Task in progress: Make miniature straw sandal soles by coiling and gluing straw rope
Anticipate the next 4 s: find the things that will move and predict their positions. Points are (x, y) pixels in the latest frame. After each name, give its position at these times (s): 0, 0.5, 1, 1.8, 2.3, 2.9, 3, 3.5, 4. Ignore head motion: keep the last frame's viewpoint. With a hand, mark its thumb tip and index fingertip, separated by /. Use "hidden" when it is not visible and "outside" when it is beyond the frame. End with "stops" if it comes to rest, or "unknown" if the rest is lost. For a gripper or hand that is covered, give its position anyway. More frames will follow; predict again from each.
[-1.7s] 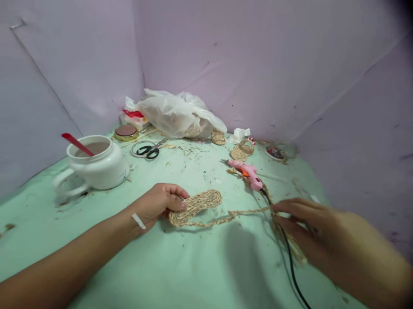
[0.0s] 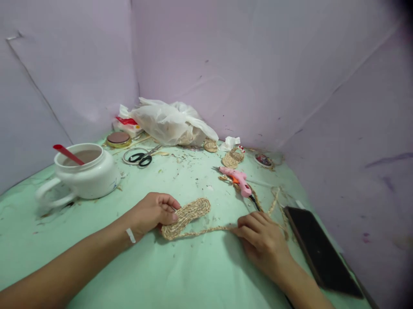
braided straw rope: (223, 228) (197, 232) (187, 235) (242, 229) (242, 227) (239, 221) (239, 221) (239, 218) (242, 214)
left hand: (181, 220)/(179, 211) (174, 216)/(178, 215) (167, 221)/(177, 222) (167, 224)/(173, 232) (178, 235)/(173, 234) (169, 230)/(173, 228) (172, 230)/(173, 228) (179, 225)/(175, 226) (177, 225)/(174, 224)
right hand: (244, 227)/(235, 235) (211, 240)/(203, 234) (197, 231)/(196, 238) (192, 228)/(194, 237) (192, 224)/(195, 235) (193, 224)/(193, 230) (194, 223)/(194, 231) (193, 222)/(195, 234) (203, 229)/(206, 236)

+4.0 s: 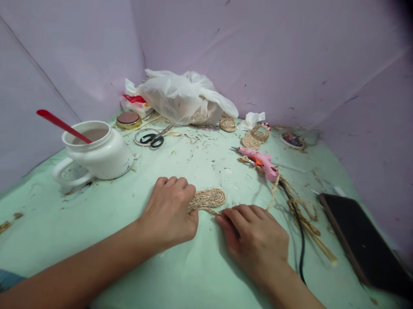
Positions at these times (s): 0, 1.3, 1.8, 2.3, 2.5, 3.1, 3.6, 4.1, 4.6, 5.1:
braided straw rope: (272, 199) (276, 203) (273, 201) (278, 194) (291, 199) (347, 260) (341, 268) (324, 205) (320, 247) (314, 245)
right hand: (223, 214)/(225, 220) (222, 209)/(222, 218) (221, 203)/(225, 212) (231, 212)/(229, 216) (231, 210)/(230, 215) (232, 207)/(229, 208) (228, 202)/(229, 202) (231, 200)/(228, 193) (211, 207)/(208, 205) (208, 209)/(204, 205)

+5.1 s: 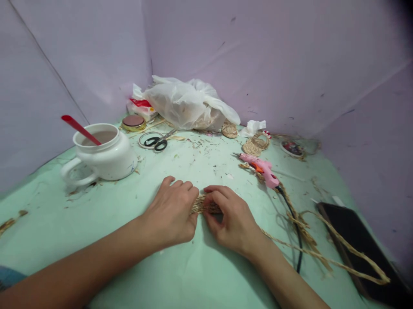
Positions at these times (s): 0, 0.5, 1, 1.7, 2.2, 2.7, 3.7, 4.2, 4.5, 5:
coiled straw sandal sole: (199, 204) (199, 205) (202, 205) (200, 203) (200, 203) (195, 204) (191, 205) (189, 206) (197, 203) (207, 205)
braided straw rope: (313, 253) (310, 254) (312, 256) (317, 260) (317, 261) (318, 263) (312, 257) (306, 254) (313, 255) (324, 261)
left hand: (194, 212)/(194, 208) (197, 210)/(196, 208) (198, 210)/(197, 207) (198, 209)/(197, 211) (199, 209)/(196, 211) (198, 207)/(196, 204) (181, 212)/(184, 208) (178, 211)/(177, 213) (196, 209)/(196, 204) (200, 208)/(200, 207)
right hand: (210, 214)/(205, 209) (207, 213)/(199, 212) (208, 213)/(202, 207) (208, 212)/(199, 208) (207, 212)/(198, 209) (207, 211)/(199, 210) (206, 210)/(199, 208) (207, 210)/(200, 208) (207, 211)/(200, 208) (217, 213)/(215, 194)

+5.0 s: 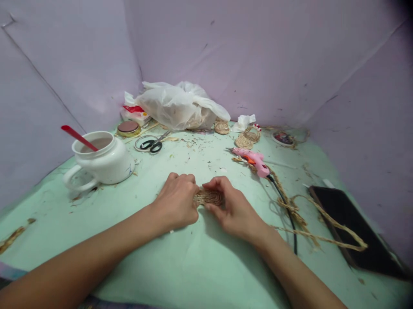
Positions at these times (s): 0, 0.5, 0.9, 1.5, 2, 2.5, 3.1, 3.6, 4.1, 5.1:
coiled straw sandal sole: (203, 198) (206, 197) (206, 196) (205, 198) (200, 198) (198, 198) (197, 197) (198, 196) (190, 201) (196, 199)
braided straw rope: (307, 234) (308, 236) (307, 238) (315, 245) (303, 239) (307, 237) (294, 236) (294, 236) (289, 241) (267, 230)
left hand: (196, 202)/(197, 201) (197, 201)/(196, 203) (201, 200)/(195, 204) (200, 201)/(197, 202) (195, 203)/(195, 205) (195, 205)/(196, 204) (192, 205)/(193, 208) (193, 205)/(194, 208) (179, 195)/(185, 192) (189, 181)/(186, 185)
right hand: (212, 205)/(209, 187) (210, 205)/(215, 188) (210, 204)/(213, 191) (211, 203)/(205, 191) (209, 204)/(203, 200) (208, 205)/(204, 198) (205, 202)/(197, 205) (206, 201)/(197, 205) (210, 205)/(207, 197) (255, 172)/(254, 169)

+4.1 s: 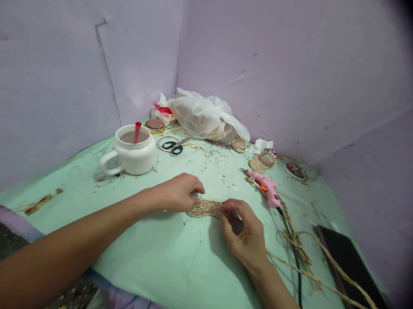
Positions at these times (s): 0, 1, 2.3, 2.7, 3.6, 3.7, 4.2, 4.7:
coiled straw sandal sole: (205, 209) (212, 209) (223, 201) (224, 189) (223, 192) stops
braided straw rope: (303, 273) (290, 262) stops
pink hot glue gun: (267, 185) (267, 185) (303, 172) (311, 200) (289, 213) (286, 213) (286, 215) (291, 214)
left hand: (196, 201)/(201, 199) (209, 190)/(203, 192) (208, 202)/(220, 197) (210, 189)/(228, 180) (209, 194)/(224, 183) stops
right hand: (223, 217)/(223, 209) (276, 198)/(274, 195) (286, 188)/(284, 186) (303, 224)/(284, 209) (292, 231)/(271, 224) (290, 230)/(271, 227) (287, 231)/(273, 230) (291, 230)/(274, 229)

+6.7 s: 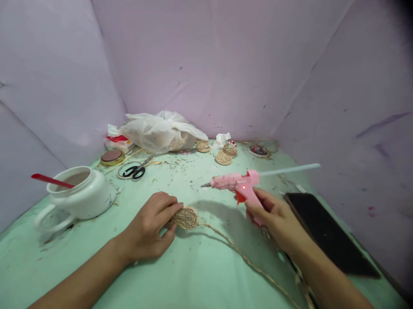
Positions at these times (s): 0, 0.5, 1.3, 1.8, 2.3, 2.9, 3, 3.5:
coiled straw sandal sole: (184, 217) (175, 223) (179, 228) (179, 229) (180, 230) (177, 227) (175, 224) (176, 217)
braided straw rope: (250, 264) (250, 264) (295, 262) (292, 255) (283, 250) (287, 252) (287, 253) (283, 251)
pink hot glue gun: (239, 185) (230, 172) (234, 179) stops
left hand: (171, 221)/(186, 206) (163, 226)/(178, 214) (163, 230)/(182, 221) (164, 230)/(182, 226) (164, 229)/(184, 228) (167, 221)/(190, 210) (171, 210)/(179, 201) (180, 226)/(184, 222)
right hand: (243, 199)/(240, 201) (236, 175)/(239, 180) (202, 237)/(201, 241) (200, 230)/(198, 233) (199, 223)/(195, 228) (193, 234)/(199, 234) (193, 234)/(199, 235) (195, 236)/(194, 239)

